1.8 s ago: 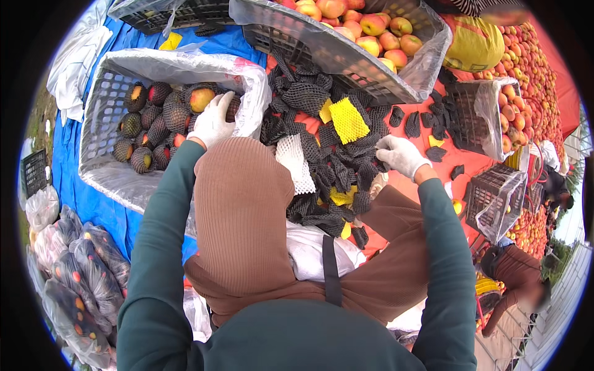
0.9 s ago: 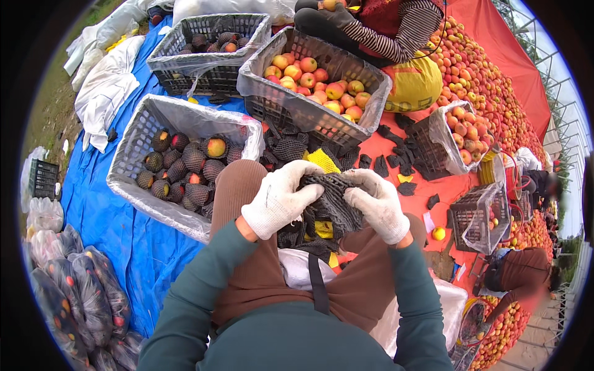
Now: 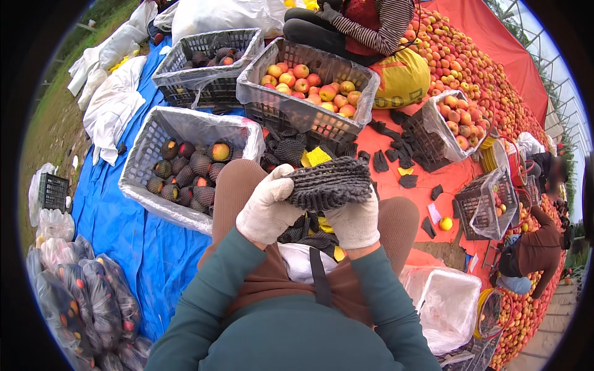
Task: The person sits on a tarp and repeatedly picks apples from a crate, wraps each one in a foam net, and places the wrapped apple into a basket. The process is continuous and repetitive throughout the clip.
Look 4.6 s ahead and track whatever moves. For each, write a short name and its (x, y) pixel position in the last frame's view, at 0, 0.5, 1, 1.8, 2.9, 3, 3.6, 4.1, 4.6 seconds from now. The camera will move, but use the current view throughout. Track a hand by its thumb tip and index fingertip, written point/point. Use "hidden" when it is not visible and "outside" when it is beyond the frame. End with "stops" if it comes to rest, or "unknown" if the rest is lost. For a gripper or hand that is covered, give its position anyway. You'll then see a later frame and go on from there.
black foam net: (329, 184) (343, 217) (348, 199) (345, 133) (306, 106) (304, 118) (287, 226) (248, 176) (186, 158)
red-yellow apple: hidden hidden (337, 99) (337, 115) (329, 118) (325, 131) (274, 272) (241, 183) (183, 160)
left hand: (294, 183)/(302, 172) (311, 207)/(325, 194) (323, 207)/(336, 205) (340, 144)/(354, 134) (337, 132)/(328, 103) (324, 146)/(325, 120) (260, 280)/(297, 235) (247, 198)/(237, 156) (171, 161)/(173, 149)
right hand: (353, 183)/(337, 166) (347, 178)/(337, 178) (361, 158)/(351, 161) (340, 111)/(344, 108) (357, 113)/(345, 104) (379, 114)/(360, 106) (333, 219)/(332, 214) (273, 221)/(274, 211) (320, 163)/(319, 158)

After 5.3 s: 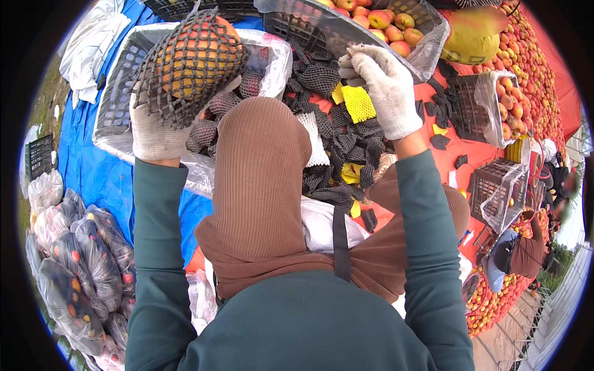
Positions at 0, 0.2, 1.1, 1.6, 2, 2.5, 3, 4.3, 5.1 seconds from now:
black foam net: (190, 67) (177, 112) stops
red-yellow apple: (197, 59) (174, 118) stops
black foam net: hidden (340, 152) (393, 185) (380, 249) (404, 245) (449, 173) (417, 95) (401, 229) (171, 114)
red-yellow apple: hidden hidden hidden hidden hidden hidden (336, 21) (404, 299) (169, 120)
left hand: (157, 73)/(178, 59) (165, 108)/(165, 105) (275, 91)/(295, 65) (340, 249)/(353, 226) (378, 286)/(392, 256) (445, 183)/(456, 165) (432, 106)/(436, 97) (391, 303)/(419, 276) (171, 120)/(171, 88)
right hand: (358, 75)/(350, 72) (333, 163)/(338, 156) (415, 168)/(398, 143) (429, 222)/(412, 210) (416, 189)/(409, 192) (419, 116)/(408, 116) (337, 24)/(339, 21) (359, 245)/(363, 217) (435, 211)/(435, 203)

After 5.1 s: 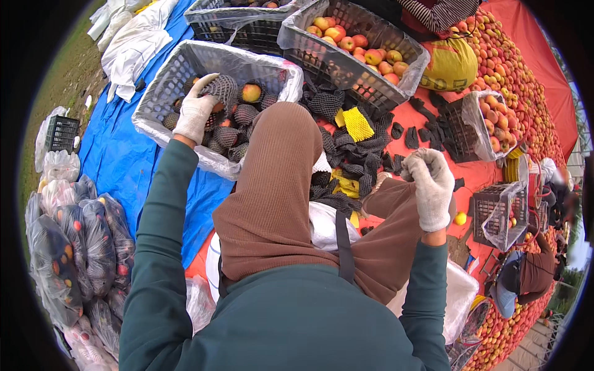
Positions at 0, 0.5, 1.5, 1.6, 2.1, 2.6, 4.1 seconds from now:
black foam net: (220, 92) (213, 137) (207, 139) stops
red-yellow apple: (217, 96) (211, 138) stops
black foam net: (388, 163) (392, 157) (370, 157) (365, 173) (360, 174) (399, 185) (389, 67)
left hand: (217, 98)/(222, 78) (213, 139)/(214, 127) (370, 133)/(376, 121) (366, 149)/(371, 138) (352, 151)/(356, 145) (392, 180)/(402, 172) (389, 65)/(399, 77)
right hand: (412, 163)/(412, 158) (398, 164)/(399, 164) (382, 131)/(377, 124) (377, 150)/(374, 143) (382, 156)/(384, 151) (401, 155)/(391, 146) (355, 64)/(359, 62)

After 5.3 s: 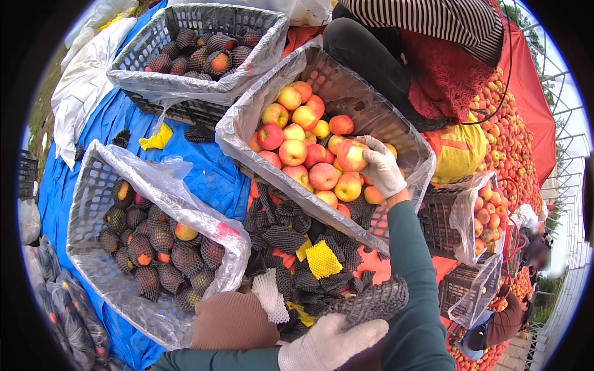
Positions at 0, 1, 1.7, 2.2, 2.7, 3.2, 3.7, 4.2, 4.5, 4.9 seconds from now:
black foam net: (371, 302) (380, 319) (410, 346) (393, 323) (405, 334) (174, 276) (182, 293) (177, 292) stops
red-yellow apple: (352, 155) (393, 336) outside (386, 320) (394, 337) (173, 281) (180, 295) stops
black foam net: hidden hidden hidden hidden hidden hidden hidden (354, 282) (344, 266) (377, 276)
left hand: (358, 350)/(375, 335) (390, 347)/(383, 321) outside/(402, 335) (381, 319)/(389, 286) (397, 332)/(410, 304) (176, 281)/(166, 257) (193, 301)/(180, 269) (381, 317)/(387, 304) (392, 302)/(399, 289) (383, 279)/(384, 257)
right hand: (366, 153)/(359, 140) (412, 330)/(411, 309) (414, 340)/(408, 330) (362, 353)/(373, 348) (428, 321)/(427, 310) (398, 315)/(395, 306) (393, 289)/(391, 278) (356, 283)/(361, 276) (345, 269)/(350, 263) (400, 279)/(396, 267)

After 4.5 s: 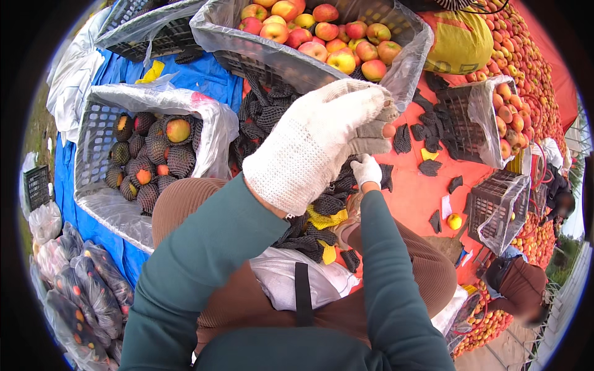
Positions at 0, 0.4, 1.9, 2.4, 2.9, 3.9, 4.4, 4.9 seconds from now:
black foam net: (355, 160) (379, 135) (419, 213) (403, 185) (372, 164) (353, 317) outside outside
red-yellow apple: hidden hidden hidden (361, 56) (339, 68) (359, 300) outside outside
left hand: (370, 93)/(385, 96) (351, 72)/(356, 63) (420, 198)/(444, 198) (397, 221)/(431, 189) (360, 230)/(376, 194) (341, 298)/(371, 267) outside/(338, 357) outside/(315, 350)
right hand: (355, 162)/(361, 156) (407, 136)/(400, 123) (355, 177)/(351, 158) (369, 62)/(364, 60) (337, 69)/(336, 57) (383, 291)/(379, 270) (317, 352)/(304, 353) outside

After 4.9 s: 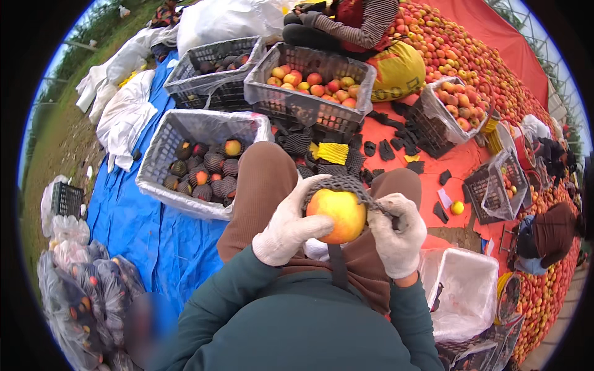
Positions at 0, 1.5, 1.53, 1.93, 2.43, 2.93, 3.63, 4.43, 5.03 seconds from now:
black foam net: (345, 185) (266, 193) (255, 187) (206, 191) (204, 196) stops
red-yellow apple: (336, 215) (262, 196) (252, 190) (204, 193) (207, 198) stops
black foam net: hidden hidden hidden hidden (351, 177) (345, 183) (347, 129) (306, 211) (335, 207)
left hand: (332, 221)/(329, 180) (239, 193)/(254, 176) (236, 190)/(245, 172) (208, 189)/(199, 180) (217, 151)/(216, 141) (312, 98)/(319, 101) (326, 125)/(323, 124) (314, 206)/(313, 196) (296, 193)/(331, 189)
right hand: (371, 214)/(379, 207) (304, 190)/(304, 181) (307, 186)/(307, 176) (368, 160)/(367, 157) (354, 178)/(356, 175) (341, 180)/(346, 179) (371, 128)/(373, 123) (319, 197)/(315, 180) (318, 196)/(311, 186)

